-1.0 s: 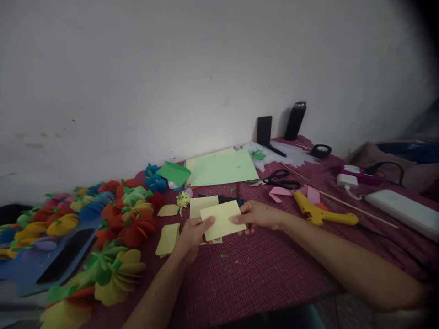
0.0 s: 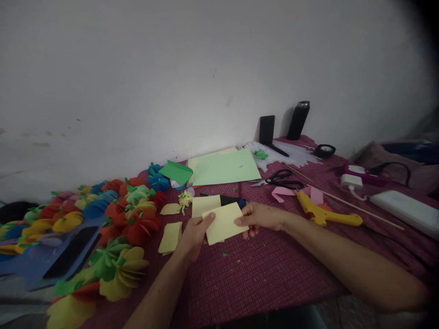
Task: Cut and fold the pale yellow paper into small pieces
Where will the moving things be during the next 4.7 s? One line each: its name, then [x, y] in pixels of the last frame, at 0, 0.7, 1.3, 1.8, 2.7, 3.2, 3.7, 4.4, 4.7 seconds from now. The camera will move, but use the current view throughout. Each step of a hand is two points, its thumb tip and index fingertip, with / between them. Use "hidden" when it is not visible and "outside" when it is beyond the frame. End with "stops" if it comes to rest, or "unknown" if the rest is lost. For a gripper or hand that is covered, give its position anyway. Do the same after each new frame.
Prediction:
pale yellow folded paper: [225, 223] [224, 228] [225, 260] [226, 269] [228, 246] [228, 244] [237, 257] stops
left hand: [215, 214]/[221, 219] [213, 214]/[220, 220] [229, 238]/[229, 253] [231, 237]/[231, 253] [227, 231]/[224, 246] [225, 229]/[227, 244] [235, 237]/[225, 254] stops
right hand: [238, 223]/[241, 232] [237, 228]/[239, 237] [240, 254]/[243, 263] [241, 261]/[248, 267] [241, 241]/[243, 250] [242, 239]/[244, 248] [234, 236]/[233, 240] [245, 221]/[246, 225] [238, 228]/[233, 229]

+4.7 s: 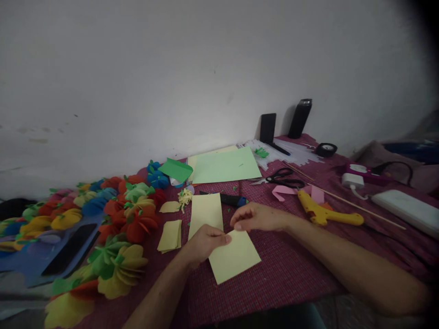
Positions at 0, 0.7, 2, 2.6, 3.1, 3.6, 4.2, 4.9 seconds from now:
pale yellow folded paper: [234, 256] [242, 250] [236, 221] [235, 222] [234, 221] [234, 221] [234, 222] [231, 217]
left hand: [234, 237]/[225, 251] [233, 235]/[228, 252] [226, 233]/[227, 234] [224, 228]/[228, 230] [224, 226]/[227, 228] [223, 225]/[227, 228] [223, 225]/[226, 228] [213, 213]/[220, 220]
right hand: [238, 227]/[233, 228] [240, 229]/[239, 232] [242, 215]/[241, 219] [242, 215]/[238, 218] [240, 214]/[237, 218] [240, 215]/[235, 217] [241, 215]/[235, 218] [236, 211]/[236, 216]

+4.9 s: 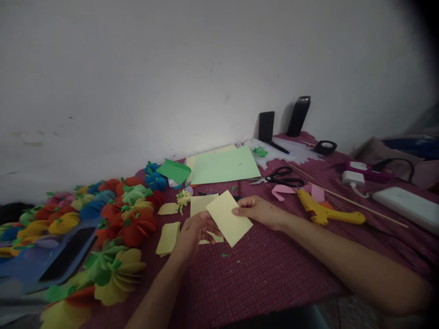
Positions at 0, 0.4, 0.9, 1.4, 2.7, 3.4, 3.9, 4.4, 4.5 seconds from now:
pale yellow folded paper: [230, 218] [235, 236] [227, 258] [221, 273] [239, 280] [244, 254] stops
black and blue utility knife: [236, 198] [236, 198] [236, 198] [236, 198] [247, 211] [301, 222] [308, 253] [313, 265] [314, 267]
left hand: [211, 215]/[219, 222] [222, 226]/[223, 235] [215, 240]/[212, 244] [216, 240]/[213, 247] [235, 240]/[227, 257] [245, 240]/[245, 215] [249, 283]/[249, 240] [248, 290]/[246, 237] [248, 289]/[247, 237]
right hand: [235, 212]/[235, 217] [236, 209]/[237, 216] [232, 251]/[237, 253] [238, 271]/[242, 275] [256, 219]/[248, 205] [298, 227]/[274, 213] [318, 264]/[293, 244] unknown

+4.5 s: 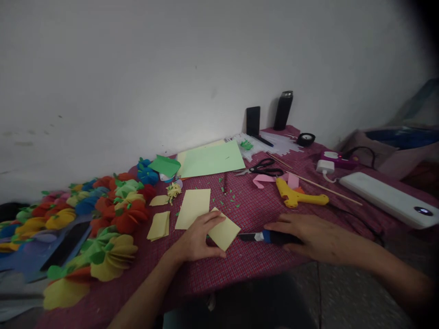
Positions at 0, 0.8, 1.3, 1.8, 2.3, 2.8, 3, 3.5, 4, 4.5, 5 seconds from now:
black and blue utility knife: [275, 238] [266, 234] [263, 234] [263, 230] [257, 228] [252, 226] [256, 224] [255, 224] [251, 222] [245, 219] [244, 218]
left hand: [224, 260]/[226, 219] [222, 240]/[226, 224] [223, 236]/[231, 222] [222, 235]/[229, 217] [222, 236]/[228, 217] [222, 235]/[228, 216] [222, 235]/[228, 216] [216, 227]/[222, 213] unknown
right hand: [289, 246]/[267, 229] [276, 242]/[259, 225] [271, 240]/[255, 224] [272, 237]/[256, 221] [263, 234]/[249, 219] [256, 232]/[244, 218] [259, 231]/[247, 216] [260, 231]/[247, 216] [255, 228]/[243, 214] [248, 226]/[238, 212] [246, 224]/[237, 210]

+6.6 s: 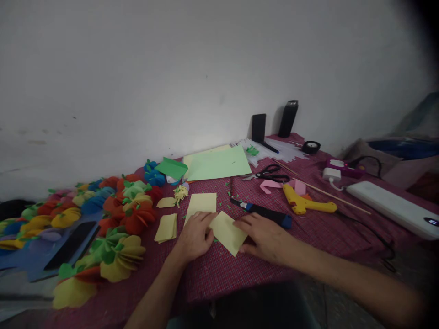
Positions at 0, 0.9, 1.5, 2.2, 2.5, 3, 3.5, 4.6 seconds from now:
pale yellow folded paper: [228, 233] [224, 229] [220, 222] [219, 219] [215, 213] [213, 213] [214, 218] [211, 218]
pale yellow paper half: hidden [232, 246] [232, 237] stops
left hand: [209, 228]/[217, 213] [213, 229]/[218, 218] [215, 226]/[217, 209] [214, 219]/[213, 220] [209, 214]/[209, 213] [208, 214]/[209, 214] [203, 214]/[207, 212] [209, 215]/[203, 202]
right hand: [243, 246]/[236, 224] [234, 236]/[236, 233] [225, 224]/[219, 210] [221, 206]/[219, 206] [222, 199]/[221, 198] [221, 202]/[222, 210] [223, 207]/[216, 209] [217, 214]/[223, 223]

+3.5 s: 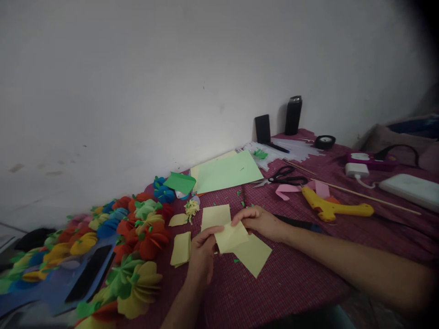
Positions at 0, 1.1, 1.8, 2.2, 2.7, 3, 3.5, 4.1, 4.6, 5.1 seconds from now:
pale yellow folded paper: [231, 237] [227, 237] [228, 236] [228, 238] [229, 242] [229, 251] [230, 264] [231, 264] [232, 250] [231, 232]
left hand: [219, 234]/[222, 230] [225, 234]/[216, 218] [223, 232]/[217, 218] [227, 234]/[227, 233] [224, 235]/[228, 239] [228, 239]/[230, 247] [232, 244]/[233, 253] [232, 244]/[232, 255] [225, 245]/[227, 253] [226, 238]/[230, 246]
right hand: [239, 223]/[232, 226] [234, 232]/[241, 241] [234, 230]/[240, 240] [233, 232]/[241, 241] [232, 235]/[243, 242] [233, 243]/[245, 249] [236, 254]/[248, 260] [237, 253]/[248, 258] [237, 241]/[244, 248] [237, 226]/[245, 233]

